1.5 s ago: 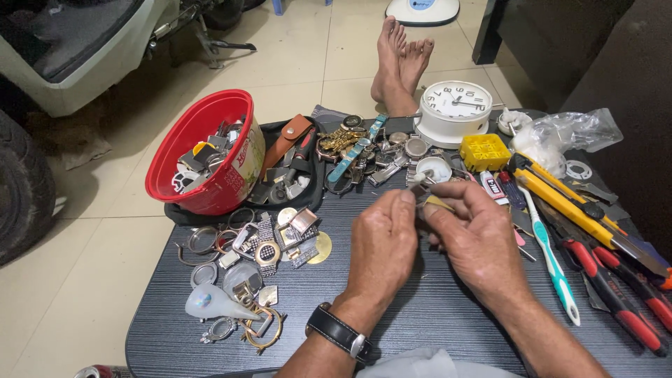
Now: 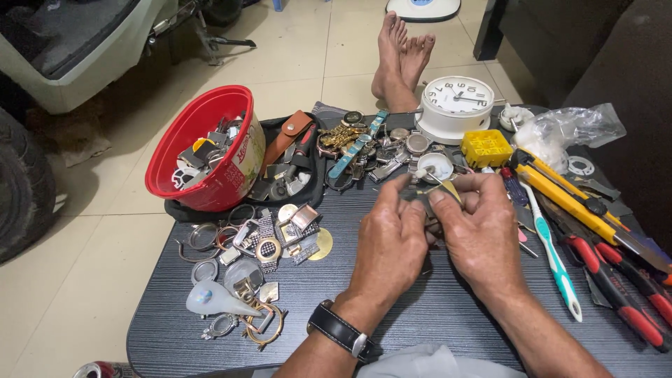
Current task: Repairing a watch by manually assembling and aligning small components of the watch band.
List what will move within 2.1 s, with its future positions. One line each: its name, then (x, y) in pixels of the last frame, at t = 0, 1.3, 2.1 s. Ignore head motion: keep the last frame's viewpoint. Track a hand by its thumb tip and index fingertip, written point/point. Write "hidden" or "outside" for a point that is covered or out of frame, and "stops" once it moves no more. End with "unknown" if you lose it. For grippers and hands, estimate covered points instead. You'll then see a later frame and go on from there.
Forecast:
right hand: (436, 196)/(455, 184) (436, 197)/(436, 185) (423, 201)/(431, 190)

